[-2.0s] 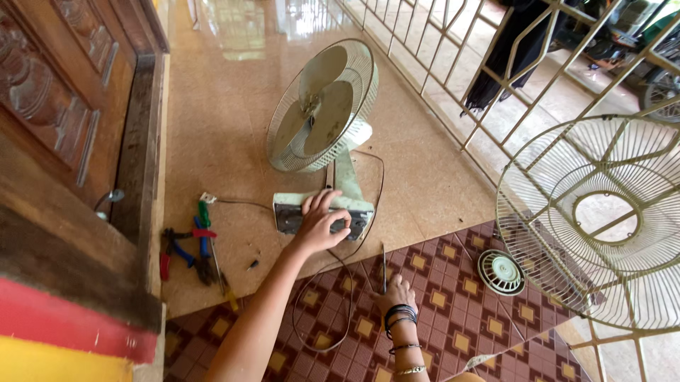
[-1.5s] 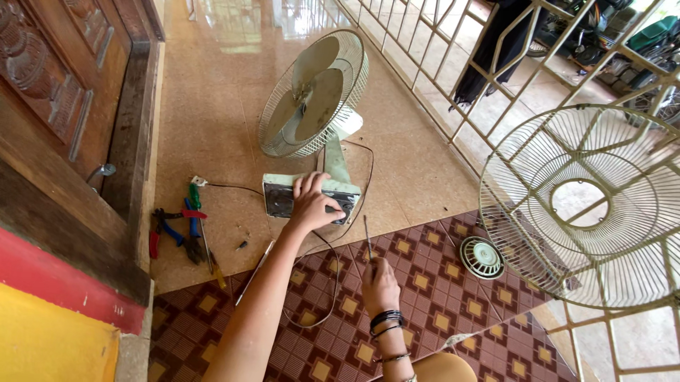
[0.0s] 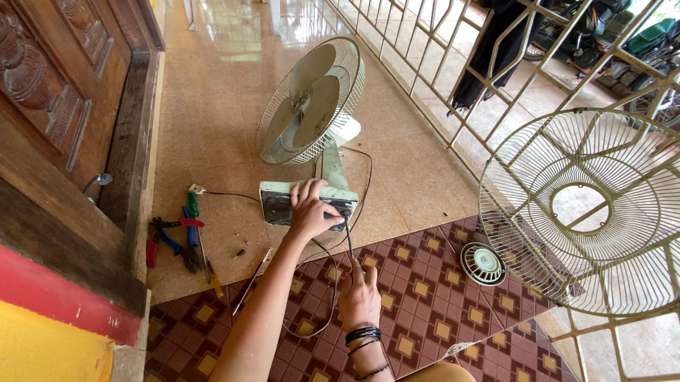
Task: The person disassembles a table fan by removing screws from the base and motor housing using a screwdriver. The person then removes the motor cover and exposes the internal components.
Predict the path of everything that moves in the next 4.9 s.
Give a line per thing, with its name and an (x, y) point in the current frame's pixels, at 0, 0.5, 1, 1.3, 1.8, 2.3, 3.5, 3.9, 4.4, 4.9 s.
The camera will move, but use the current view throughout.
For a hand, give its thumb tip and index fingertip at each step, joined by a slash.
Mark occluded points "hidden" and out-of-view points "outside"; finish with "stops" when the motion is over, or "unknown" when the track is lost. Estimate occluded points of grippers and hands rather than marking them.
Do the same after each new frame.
left hand: (343, 223)/(336, 216) (343, 224)/(336, 217) (342, 223)/(336, 217) (343, 223)/(336, 217) (343, 224)/(336, 217) (357, 234)/(336, 242) (353, 247)/(356, 246) (353, 243)/(357, 247) (348, 241)/(357, 243) (351, 238)/(356, 244)
right hand: (350, 273)/(358, 258) (349, 273)/(357, 261) (351, 274)/(359, 262) (349, 273)/(356, 261) (350, 268)/(357, 256) (343, 269)/(348, 272) (349, 274)/(354, 272) (360, 271)/(354, 274) (351, 266)/(340, 268) (348, 271)/(358, 269)

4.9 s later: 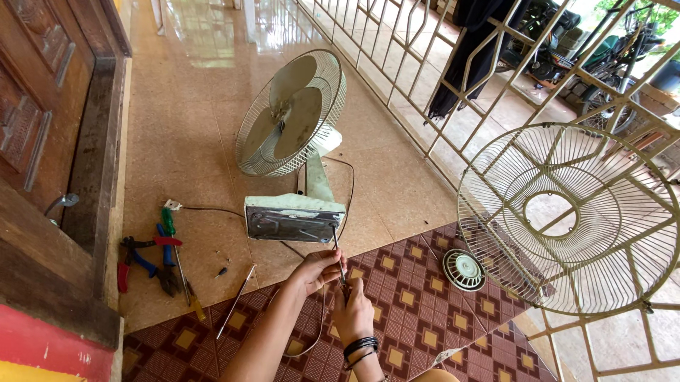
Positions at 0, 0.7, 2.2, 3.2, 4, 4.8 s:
left hand: (339, 250)/(344, 256) (337, 252)/(345, 251) (338, 247)/(339, 255) (332, 238)/(322, 234) (332, 236)/(326, 232) (338, 237)/(325, 235)

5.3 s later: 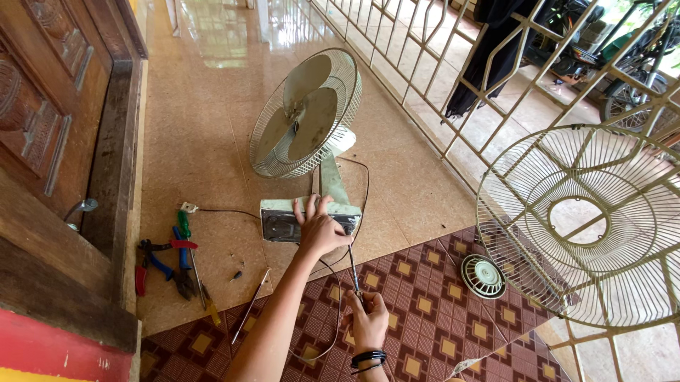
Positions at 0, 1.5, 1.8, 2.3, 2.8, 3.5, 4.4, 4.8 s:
right hand: (352, 291)/(356, 299) (359, 290)/(352, 297) (351, 293)/(346, 297) (353, 289)/(344, 305) (347, 288)/(356, 295) stops

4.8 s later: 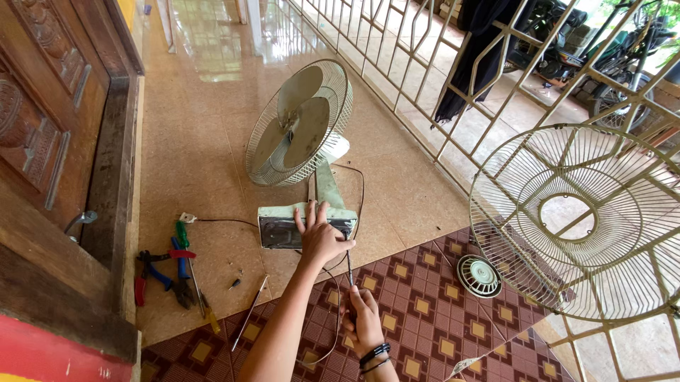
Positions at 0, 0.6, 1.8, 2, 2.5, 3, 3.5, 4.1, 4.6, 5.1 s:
black-handled screwdriver: (351, 281) (356, 282) (351, 283) (354, 284) (352, 283) (359, 290) (365, 293) (372, 291) stops
small black rubber foot: (235, 282) (235, 282) (235, 282) (235, 282) (235, 282) (235, 282) (235, 282) (235, 279) (236, 277) (330, 301)
left hand: (355, 245)/(340, 244) (353, 246)/(339, 247) (352, 248)/(339, 245) (353, 245)/(339, 244) (354, 249)/(338, 244) (357, 244)/(336, 244) (345, 250)/(337, 246) (248, 282)/(242, 276) (231, 280)/(231, 279) (327, 299)/(328, 297)
right hand: (356, 288)/(351, 299) (369, 283)/(355, 293) (356, 291)/(354, 298) (366, 286)/(358, 296) (349, 285)/(357, 290) (362, 296)/(360, 302) (364, 306)/(371, 296) (363, 305)/(376, 296) (363, 306)/(374, 297) (349, 311)/(352, 300)

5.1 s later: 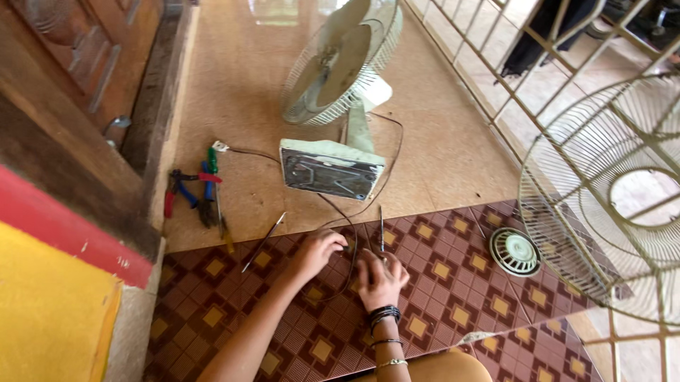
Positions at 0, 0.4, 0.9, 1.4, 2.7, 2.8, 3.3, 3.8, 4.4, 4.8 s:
small black rubber foot: (344, 249) (358, 256) (363, 256) (365, 254) stops
left hand: (341, 246)/(343, 244) (346, 246)/(341, 239) (299, 190)/(287, 174) (305, 175)/(297, 161) (323, 189)/(313, 168) (322, 188)/(317, 171) (333, 173)/(332, 143) (344, 180)/(340, 146) (310, 183)/(307, 165) (316, 186)/(312, 172)

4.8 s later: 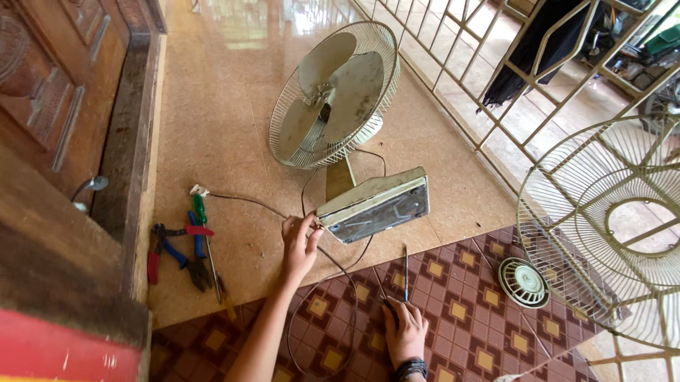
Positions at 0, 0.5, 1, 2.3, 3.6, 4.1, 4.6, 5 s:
pale green table fan: (344, 140) (334, 137) (328, 131) (329, 123) (333, 136) (348, 146) stops
black-handled screwdriver: (406, 290) (406, 290) (406, 290) (406, 290) (404, 277) (408, 298) (368, 286) (361, 285)
small black rubber foot: (384, 298) (345, 248) (331, 230) (336, 227) hidden hidden hidden hidden
left hand: (321, 230)/(315, 215) (327, 231)/(312, 204) (321, 224)/(316, 212) (322, 222)/(316, 212) (318, 226)/(308, 226) (328, 240)/(320, 243) (341, 246)/(339, 248) (341, 254)/(344, 254)
right hand: (385, 309)/(389, 299) (344, 254)/(355, 249) (332, 235)/(337, 233) (335, 230)/(339, 228) (374, 270)/(388, 270) (408, 306)/(415, 307) (382, 316)/(386, 305) (372, 318)/(376, 296)

